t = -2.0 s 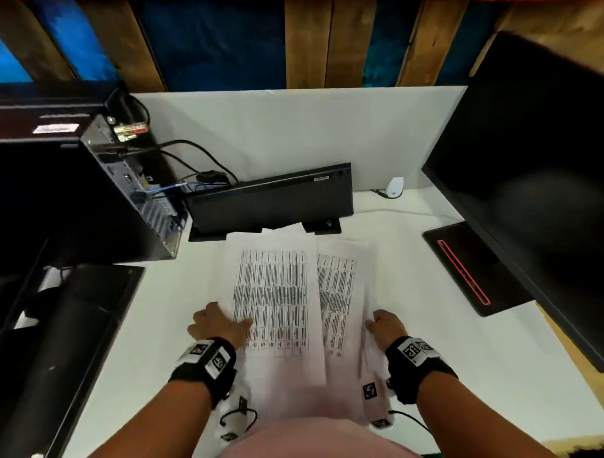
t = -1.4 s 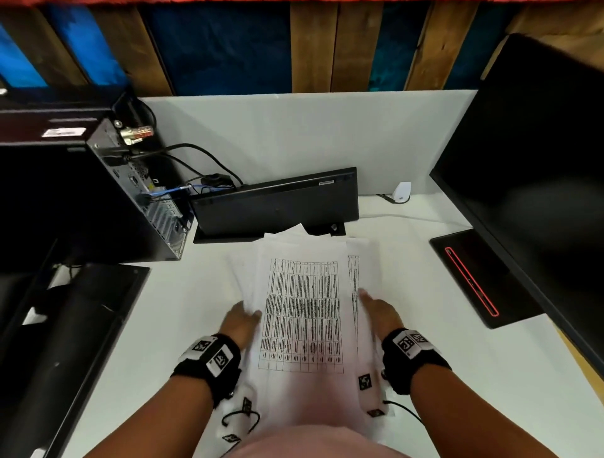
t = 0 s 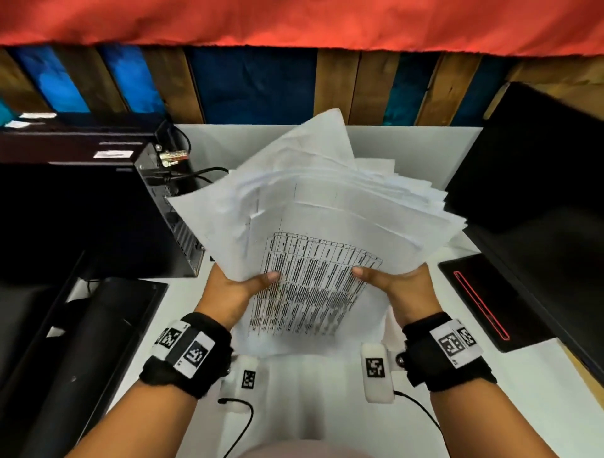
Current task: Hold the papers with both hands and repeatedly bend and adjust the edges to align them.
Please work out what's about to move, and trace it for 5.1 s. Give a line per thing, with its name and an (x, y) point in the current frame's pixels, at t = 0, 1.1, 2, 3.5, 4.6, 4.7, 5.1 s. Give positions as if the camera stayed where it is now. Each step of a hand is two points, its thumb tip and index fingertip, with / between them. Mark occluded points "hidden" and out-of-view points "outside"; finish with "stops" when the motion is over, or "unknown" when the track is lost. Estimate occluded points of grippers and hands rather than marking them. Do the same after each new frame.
stack of printed papers: (311, 247) (271, 356) (272, 376) (304, 219) (307, 248) (311, 247) (309, 275)
single printed sheet: hidden (257, 241) (274, 337) hidden hidden hidden hidden
left hand: (279, 276)/(263, 243) (250, 343)/(240, 321) (227, 322)/(213, 329) (263, 259)/(251, 239) (267, 258)/(242, 231) (267, 254)/(229, 222) (274, 271)/(246, 237)
right hand: (356, 274)/(368, 245) (315, 193)/(312, 200) (335, 270)/(323, 261) (343, 264)/(354, 259) (346, 277)/(359, 273) (348, 276)/(363, 274) (349, 279)/(362, 249)

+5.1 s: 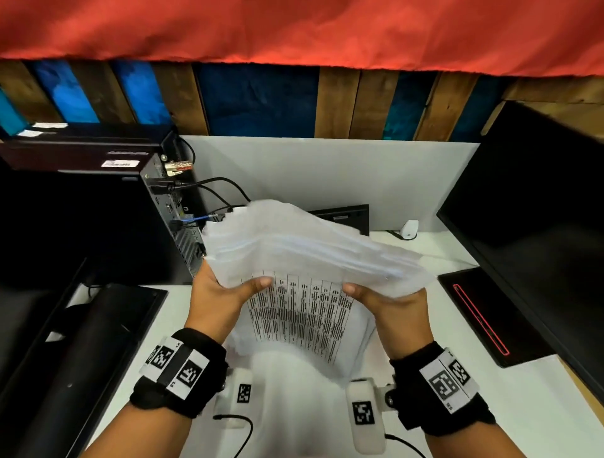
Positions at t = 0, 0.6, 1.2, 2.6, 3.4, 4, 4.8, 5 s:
stack of printed papers: (307, 285) (308, 284) (308, 279) (305, 275) stops
left hand: (273, 281)/(246, 246) (270, 260)/(233, 223) (254, 229)/(246, 208) (268, 220)/(249, 210) (235, 231)/(231, 207) (232, 238)/(235, 211) (245, 206)/(250, 218) (256, 207)/(251, 227)
right hand: (346, 290)/(359, 260) (352, 274)/(437, 228) (347, 267)/(369, 244) (365, 251)/(358, 271) (388, 246)/(383, 251) (359, 235)/(374, 215) (370, 236)/(373, 248) (368, 244)/(373, 259)

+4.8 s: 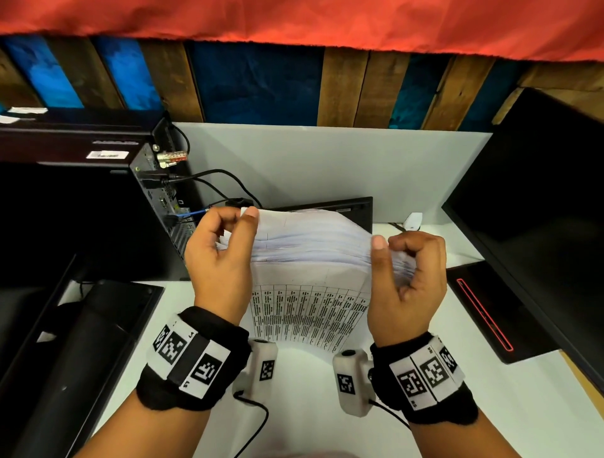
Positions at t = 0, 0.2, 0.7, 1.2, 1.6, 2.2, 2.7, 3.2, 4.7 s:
stack of printed papers: (310, 281) (309, 281) (305, 285) (311, 288) (308, 251) (308, 281) (313, 266) (319, 281) (311, 287)
left hand: (249, 207)/(253, 218) (260, 206)/(255, 228) (232, 229)/(245, 214) (274, 300)/(271, 252) (274, 268)/(264, 241) (276, 290)/(263, 251) (262, 263)/(236, 238) (272, 297)/(260, 262) (286, 269)/(257, 231)
right hand: (386, 239)/(387, 251) (382, 247)/(388, 263) (341, 263)/(363, 236) (351, 296)/(367, 245) (340, 275)/(355, 258) (345, 300)/(351, 270) (343, 293)/(351, 281) (342, 303)/(355, 275) (343, 267)/(382, 228)

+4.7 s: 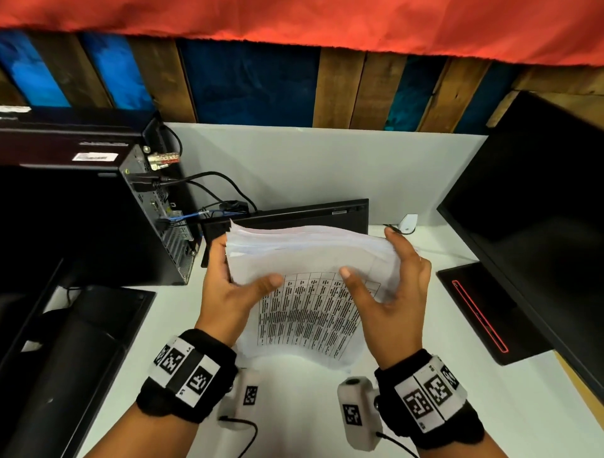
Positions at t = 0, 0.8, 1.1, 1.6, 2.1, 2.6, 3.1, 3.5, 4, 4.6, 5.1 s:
stack of printed papers: (310, 295) (304, 293) (308, 298) (303, 301) (306, 296) (311, 303) (315, 257) (304, 296) (307, 271) (305, 299) (295, 307)
left hand: (284, 277)/(254, 236) (283, 312)/(268, 271) (280, 318)/(272, 278) (280, 319)/(274, 284) (276, 314)/(277, 273) (276, 324)/(270, 288) (271, 280)/(264, 259) (277, 333)/(266, 311) (268, 308)/(255, 312) (267, 331)/(263, 315) (243, 249)/(238, 241)
right hand: (342, 274)/(382, 233) (344, 270)/(366, 243) (353, 274)/(375, 244) (307, 283)/(323, 232) (255, 301)/(256, 233) (357, 331)/(405, 230) (344, 287)/(351, 279) (322, 351)/(335, 320) (328, 333)/(336, 317) (332, 341)/(340, 324) (325, 296)/(359, 249)

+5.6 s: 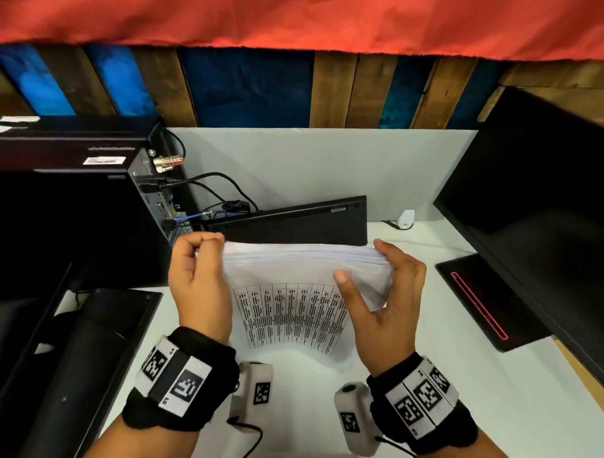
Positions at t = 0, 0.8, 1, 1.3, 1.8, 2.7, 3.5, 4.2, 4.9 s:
stack of printed papers: (297, 298) (297, 297) (298, 295) (298, 292) (303, 291) (306, 290) (311, 284) (308, 284) (304, 278)
left hand: (219, 234)/(222, 237) (213, 241)/(226, 228) (210, 245)/(224, 230) (203, 251)/(232, 232) (247, 273)/(223, 215) (267, 295)/(238, 241) (275, 297)/(254, 254) (280, 284)/(247, 247) (283, 278)/(234, 227)
right hand: (341, 275)/(374, 242) (348, 267)/(367, 244) (350, 266)/(367, 240) (348, 269)/(380, 234) (339, 281)/(358, 252) (343, 282)/(371, 253) (357, 286)/(365, 257) (334, 288)/(393, 230) (331, 271)/(367, 229)

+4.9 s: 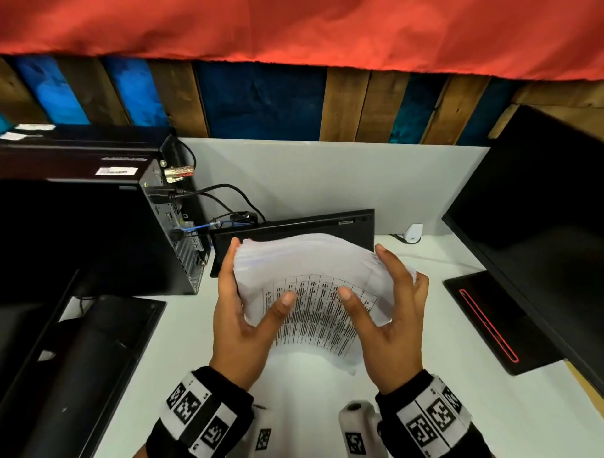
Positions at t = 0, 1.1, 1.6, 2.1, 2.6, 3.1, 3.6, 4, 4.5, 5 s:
stack of printed papers: (314, 298) (322, 300) (324, 291) (329, 293) (321, 297) (321, 297) (291, 244) (307, 233) (314, 287) (312, 308)
left hand: (293, 298)/(244, 242) (270, 228)/(273, 224) (306, 299)/(281, 255) (279, 305)/(282, 279) (273, 305)/(275, 274) (276, 311)/(274, 292) (261, 283)/(253, 253) (261, 277)/(248, 246) (252, 326)/(251, 308) (257, 329)/(246, 305)
right hand: (342, 292)/(380, 249) (350, 282)/(372, 249) (354, 280)/(378, 248) (351, 309)/(364, 282) (348, 306)/(358, 282) (343, 333)/(351, 302) (384, 303)/(383, 289) (376, 292)/(371, 276) (374, 302)/(376, 298) (370, 323)/(377, 312)

